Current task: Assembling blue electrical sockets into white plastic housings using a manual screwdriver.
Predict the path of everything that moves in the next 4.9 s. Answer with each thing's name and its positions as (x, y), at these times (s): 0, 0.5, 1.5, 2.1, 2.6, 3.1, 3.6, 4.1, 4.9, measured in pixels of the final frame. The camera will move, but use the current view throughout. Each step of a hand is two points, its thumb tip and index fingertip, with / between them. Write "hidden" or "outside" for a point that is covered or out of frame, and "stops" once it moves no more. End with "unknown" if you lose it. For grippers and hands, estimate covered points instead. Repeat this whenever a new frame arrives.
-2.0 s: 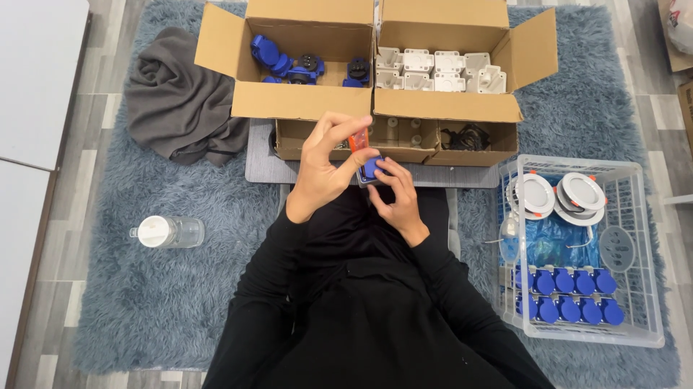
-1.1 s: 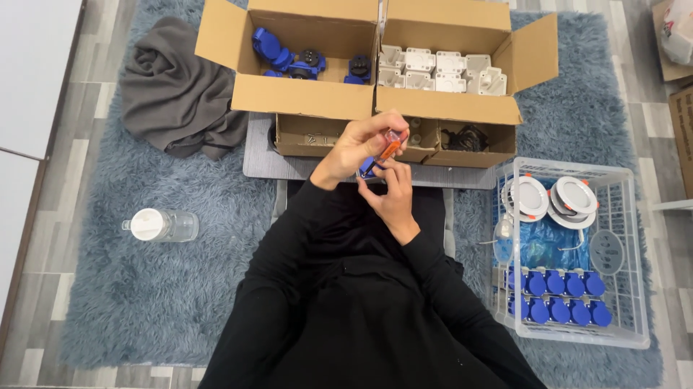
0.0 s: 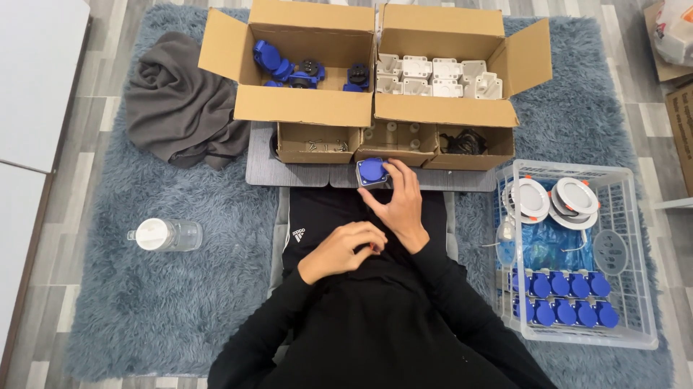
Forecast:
orange-handled screwdriver: (364, 230) (360, 243) (350, 249) stops
blue socket in white housing: (371, 173) (377, 187) (369, 221) stops
left hand: (377, 249)/(382, 250) (358, 222)/(360, 218) (351, 211)/(363, 203) (354, 220)/(357, 195) (365, 229)/(361, 198) (370, 235)/(367, 206) (367, 230)/(362, 200) (363, 229)/(362, 199) (368, 235)/(364, 200)
right hand: (360, 189)/(384, 165) (370, 201)/(392, 168) (370, 240)/(378, 199) (373, 227)/(375, 201) (373, 227)/(377, 200) (379, 226)/(378, 197) (373, 233)/(379, 195) (371, 241)/(378, 199) (374, 231)/(383, 197)

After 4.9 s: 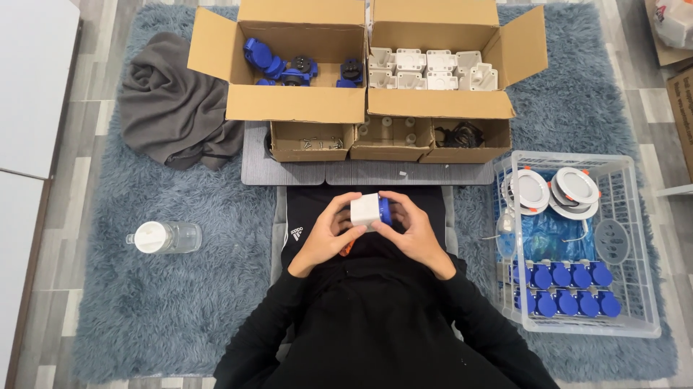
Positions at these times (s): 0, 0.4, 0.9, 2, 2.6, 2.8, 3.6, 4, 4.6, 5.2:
blue socket in white housing: (369, 212) (368, 220) (366, 224) (357, 219) (364, 221) (363, 227) (365, 225) (372, 222) (377, 221) (390, 230)
left hand: (366, 230)/(361, 195) (366, 231)/(367, 202) (364, 233)/(364, 208) (343, 207)/(348, 204) (364, 230)/(356, 211) (353, 217)/(359, 199) (352, 222)/(364, 207) (377, 249)/(370, 207) (372, 241)/(366, 201) (326, 334)/(344, 333)
right hand: (372, 226)/(380, 191) (367, 238)/(376, 205) (362, 239)/(370, 208) (366, 230)/(369, 226) (367, 242)/(375, 202) (367, 248)/(372, 208) (371, 239)/(375, 208) (380, 229)/(380, 199) (380, 236)/(386, 198) (397, 237)/(393, 215)

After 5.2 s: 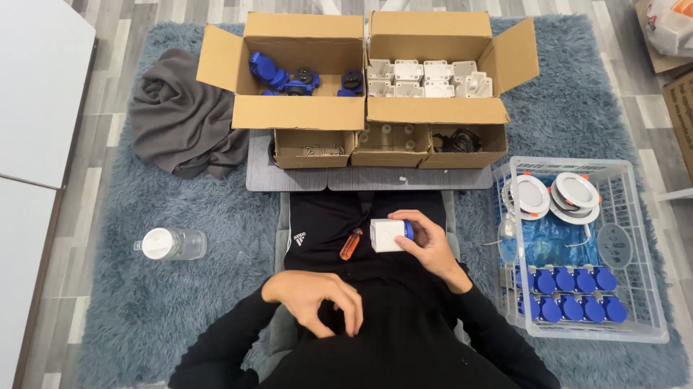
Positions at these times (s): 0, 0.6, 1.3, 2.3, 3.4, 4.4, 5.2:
blue socket in white housing: (391, 234) (395, 227) (375, 235) (374, 237) stops
left hand: (328, 336)/(346, 335) (359, 263)/(357, 263) (371, 245)/(370, 217) (372, 254)/(369, 216) (369, 249)/(371, 217) (367, 248)/(370, 216) (367, 242)/(372, 219)
right hand: (398, 242)/(394, 220) (397, 237)/(400, 211) (378, 248)/(382, 210) (378, 253)/(380, 217) (376, 256)/(378, 225) (371, 259)/(378, 217) (377, 257)/(380, 224)

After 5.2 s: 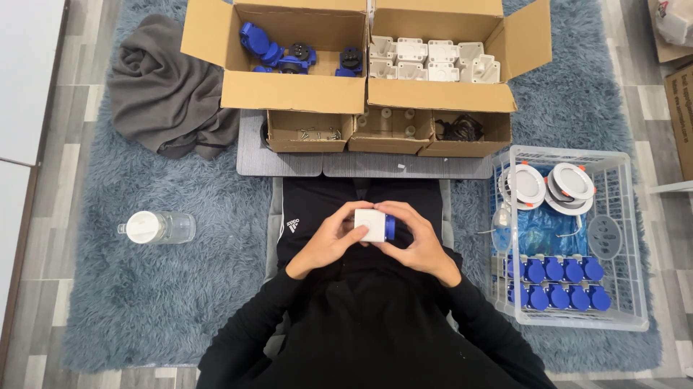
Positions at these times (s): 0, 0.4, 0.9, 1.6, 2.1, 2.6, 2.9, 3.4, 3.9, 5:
left hand: (365, 227)/(371, 203) (376, 245)/(374, 207) (364, 228)/(368, 200) (372, 241)/(370, 201) (379, 245)/(376, 208) (372, 237)/(373, 208) (377, 244)/(376, 211) (377, 244)/(372, 201) (370, 231)/(378, 205) (379, 238)/(380, 209)
right hand: (375, 243)/(380, 209) (385, 227)/(383, 197) (375, 246)/(380, 207) (380, 241)/(384, 205) (383, 236)/(385, 202) (380, 249)/(386, 203) (390, 231)/(387, 202) (384, 241)/(387, 202) (382, 248)/(382, 214) (382, 253)/(391, 200)

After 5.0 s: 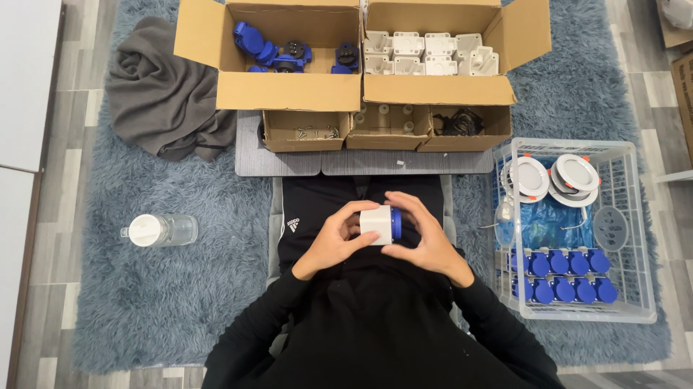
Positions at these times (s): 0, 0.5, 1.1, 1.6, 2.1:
right hand: (381, 251)/(390, 198) (388, 237)/(391, 202) (384, 241)/(387, 204) (395, 228)/(392, 199) (390, 233)/(391, 197)

